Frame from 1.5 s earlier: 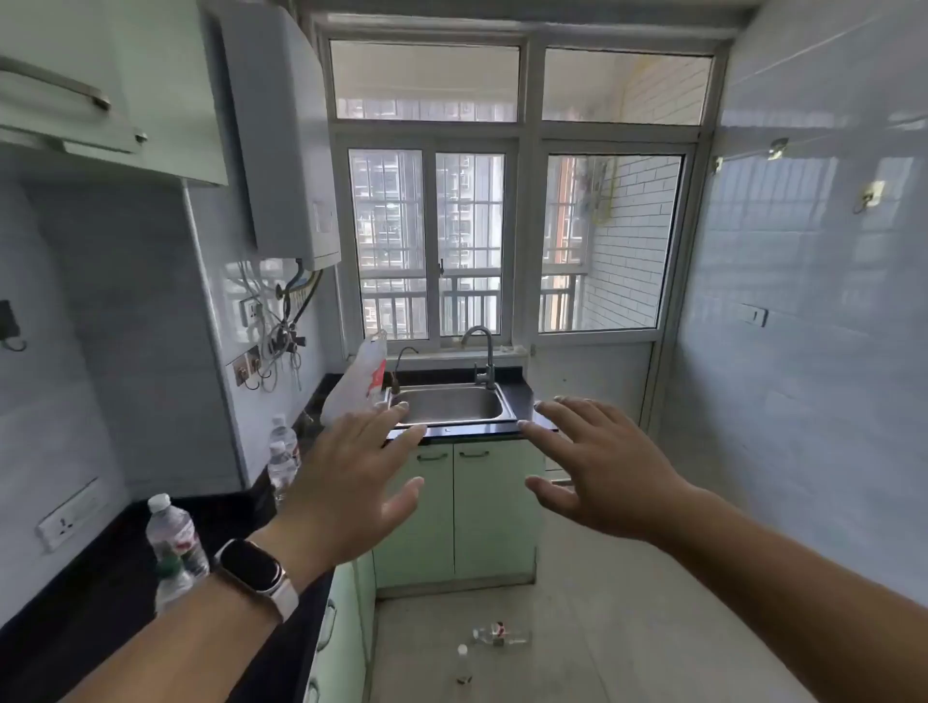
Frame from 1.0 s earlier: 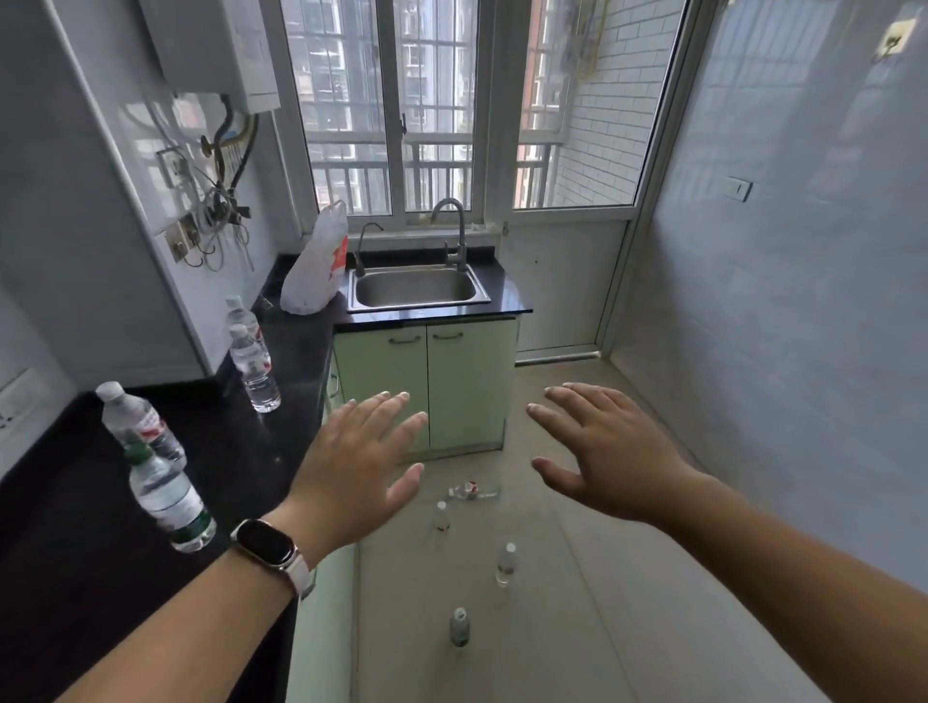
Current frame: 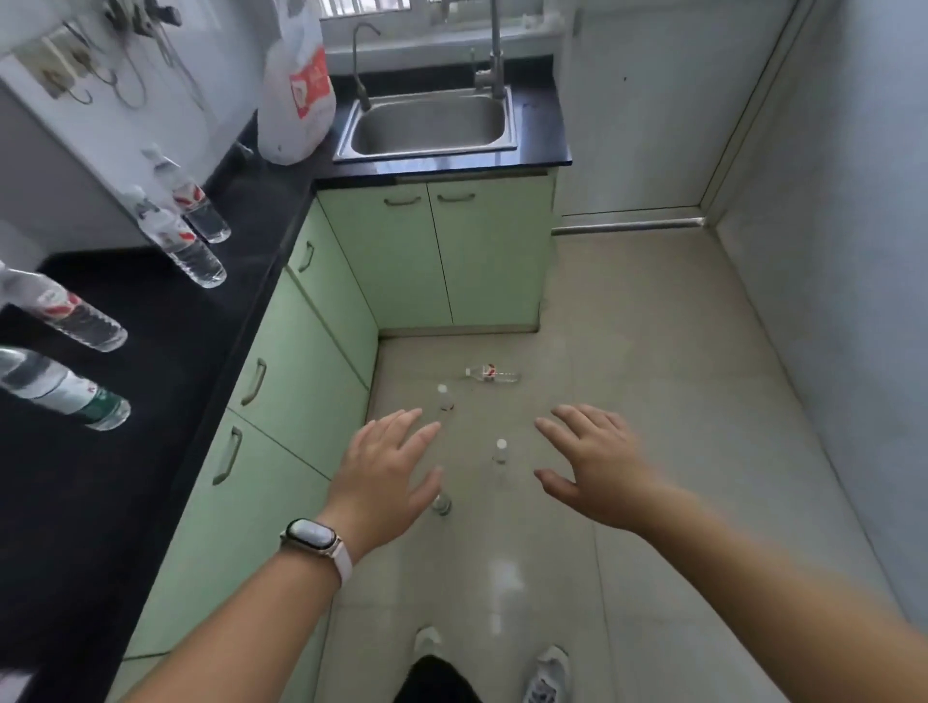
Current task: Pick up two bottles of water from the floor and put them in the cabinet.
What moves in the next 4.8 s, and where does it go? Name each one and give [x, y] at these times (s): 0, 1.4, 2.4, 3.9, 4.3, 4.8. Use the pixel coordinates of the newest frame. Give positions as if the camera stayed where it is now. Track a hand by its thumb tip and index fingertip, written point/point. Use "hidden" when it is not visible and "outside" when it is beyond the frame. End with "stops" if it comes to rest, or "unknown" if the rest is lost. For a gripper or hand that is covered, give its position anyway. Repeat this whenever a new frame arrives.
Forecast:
green-label water bottle: [441, 503] [441, 503] [438, 501] [306, 416] [231, 420] [204, 414]
red-label water bottle: [502, 452] [502, 452] [497, 453] [374, 371] [325, 350] [290, 332]
left hand: [433, 476]/[427, 441] [446, 480]/[425, 480] [449, 501]/[431, 499] [329, 413]/[297, 413] [256, 413]/[219, 406] [226, 395]/[179, 399]
right hand: [542, 472]/[548, 431] [507, 434]/[500, 417] [502, 465]/[497, 443] [371, 392]/[369, 355] [323, 372]/[319, 329] [290, 351]/[277, 317]

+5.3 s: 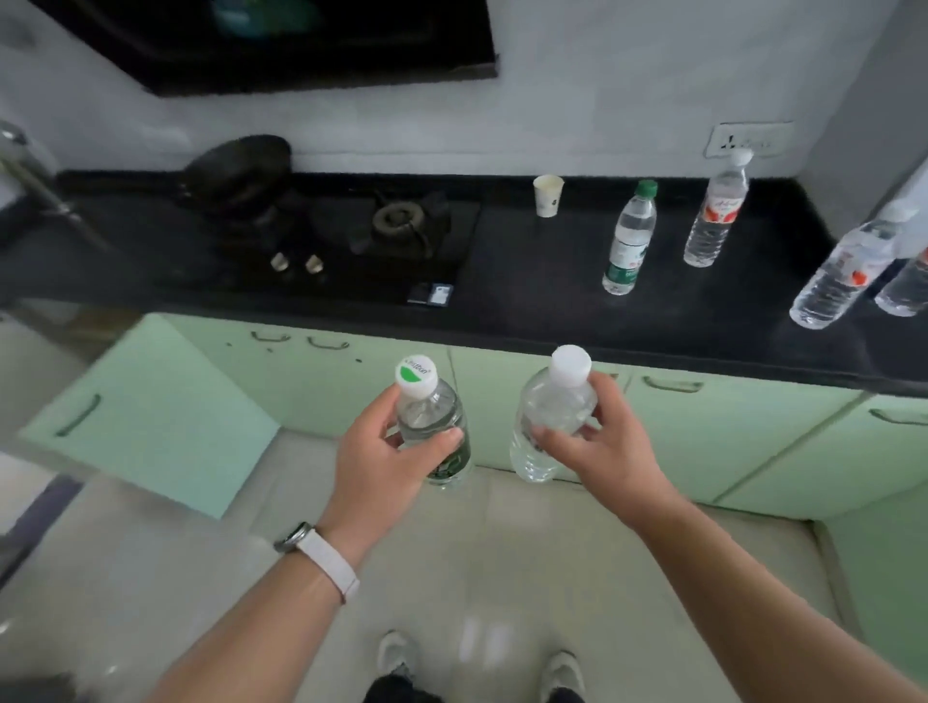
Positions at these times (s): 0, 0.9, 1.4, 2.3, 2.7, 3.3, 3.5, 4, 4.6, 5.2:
green-label water bottle: [432, 425] outside outside outside outside outside outside outside [20, 338] [101, 332]
red-label water bottle: [551, 416] outside outside outside outside outside outside outside [59, 335] [138, 338]
left hand: [456, 433]/[441, 404] outside outside outside outside outside outside outside [44, 347]/[41, 338] [115, 335]/[116, 320]
right hand: [529, 427]/[558, 376] outside outside outside outside outside outside outside [63, 342]/[81, 331] [139, 337]/[156, 327]

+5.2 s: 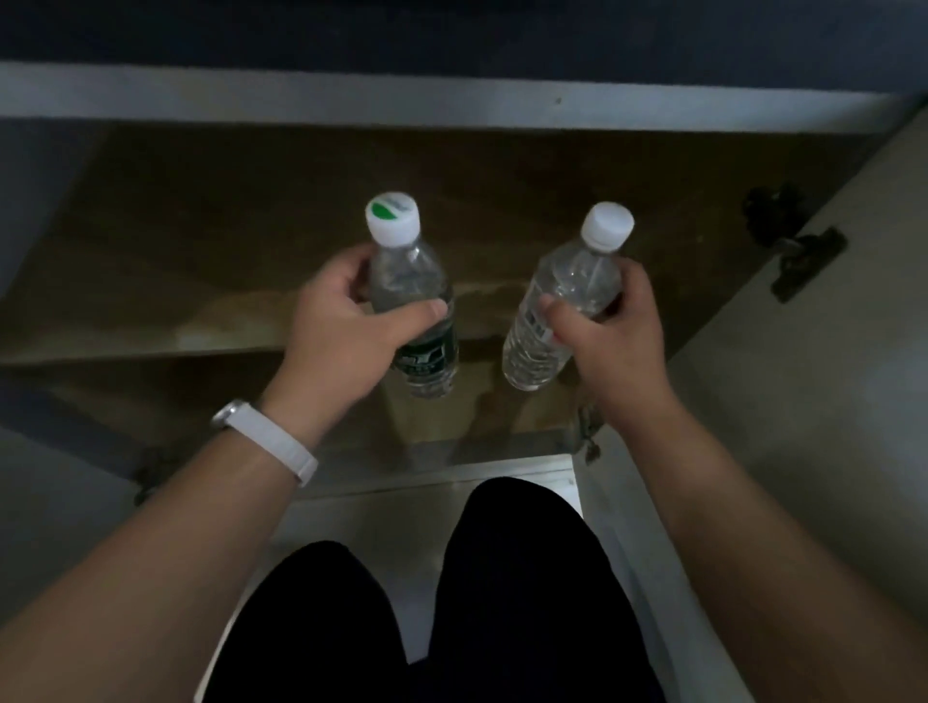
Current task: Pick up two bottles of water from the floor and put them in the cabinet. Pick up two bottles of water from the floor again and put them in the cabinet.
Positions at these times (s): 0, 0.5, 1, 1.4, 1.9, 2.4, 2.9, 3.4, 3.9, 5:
green-label water bottle: [413, 302] [433, 223] [422, 226] [418, 211] [417, 196] [416, 209] hidden hidden hidden hidden
red-label water bottle: [563, 300] [557, 232] [537, 234] [520, 211] [511, 191] [503, 203] hidden hidden hidden hidden
left hand: [439, 308]/[411, 253] [466, 201]/[439, 156] [449, 278]/[411, 233] [437, 262]/[404, 222] [444, 257]/[396, 204] [384, 324]/[367, 266] unknown
right hand: [541, 302]/[584, 259] [537, 218]/[578, 183] [501, 297]/[536, 255] [493, 268]/[529, 224] [482, 243]/[515, 202] [485, 313]/[513, 265] unknown

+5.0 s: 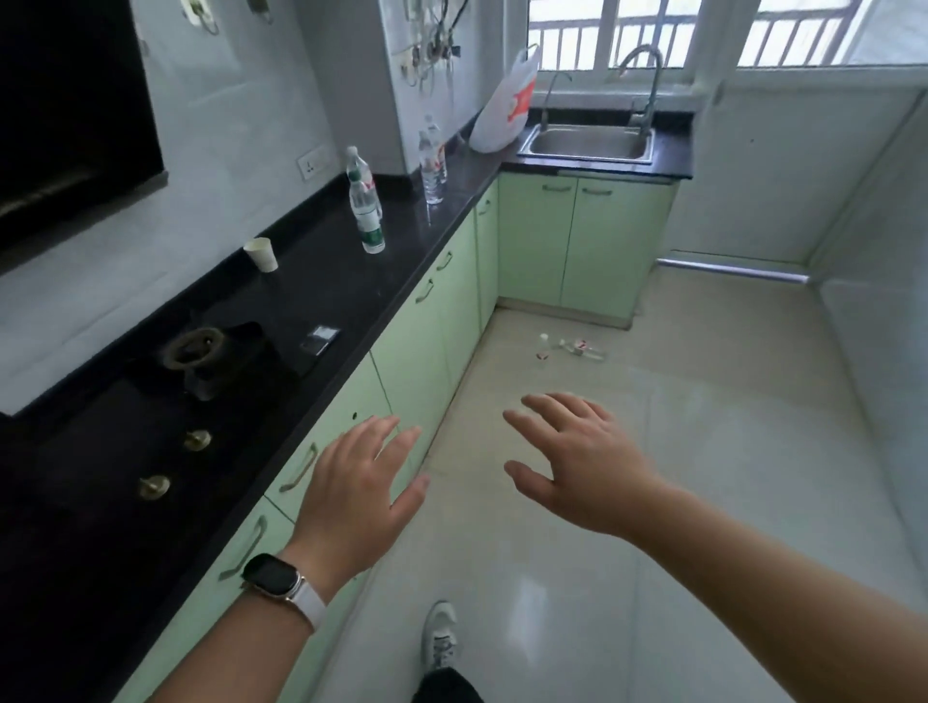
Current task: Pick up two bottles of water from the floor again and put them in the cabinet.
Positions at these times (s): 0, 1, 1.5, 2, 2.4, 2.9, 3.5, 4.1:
left hand: [420, 479]/[409, 439] [502, 272]/[504, 259] [610, 236]/[602, 227] [618, 218]/[608, 216] [607, 202]/[597, 206] [584, 218]/[574, 226] [570, 294]/[558, 294] [556, 352]/[536, 350]
right hand: [512, 467]/[517, 423] [560, 267]/[575, 258] [666, 223]/[670, 217] [672, 208]/[673, 204] [652, 187]/[654, 185] [623, 204]/[622, 206] [601, 282]/[596, 279] [587, 347]/[585, 336]

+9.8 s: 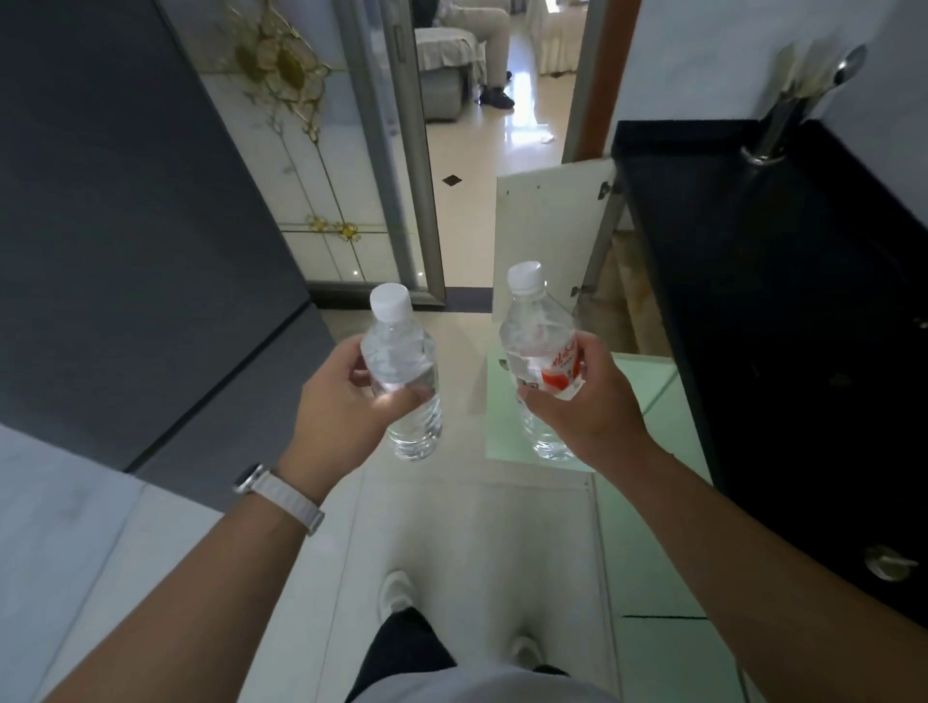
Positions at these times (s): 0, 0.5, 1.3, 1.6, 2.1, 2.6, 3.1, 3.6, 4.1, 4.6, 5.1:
red-label water bottle: [403, 374] [314, 252] [380, 162] [455, 135] [548, 151] [583, 158] [589, 216] [615, 282] [631, 277] [658, 251] [664, 255]
red-label water bottle: [542, 361] [432, 248] [465, 170] [529, 149] [595, 184] [600, 180] [592, 246] [623, 316] [641, 306] [663, 272] [673, 276]
left hand: [426, 390]/[398, 345] [331, 259]/[318, 237] [388, 169]/[387, 154] [460, 146]/[460, 127] [544, 163]/[556, 145] [575, 166]/[594, 154] [578, 227]/[595, 214] [608, 291]/[622, 281] [625, 282]/[642, 277] [656, 257]/[670, 245] [641, 280]/[652, 262]
right hand: [518, 391]/[552, 347] [410, 261]/[442, 234] [448, 179]/[474, 164] [513, 156]/[535, 145] [576, 183]/[605, 188] [584, 177]/[611, 182] [580, 239]/[601, 250] [613, 311]/[629, 319] [630, 303]/[649, 309] [650, 270]/[672, 272] [646, 288]/[665, 287]

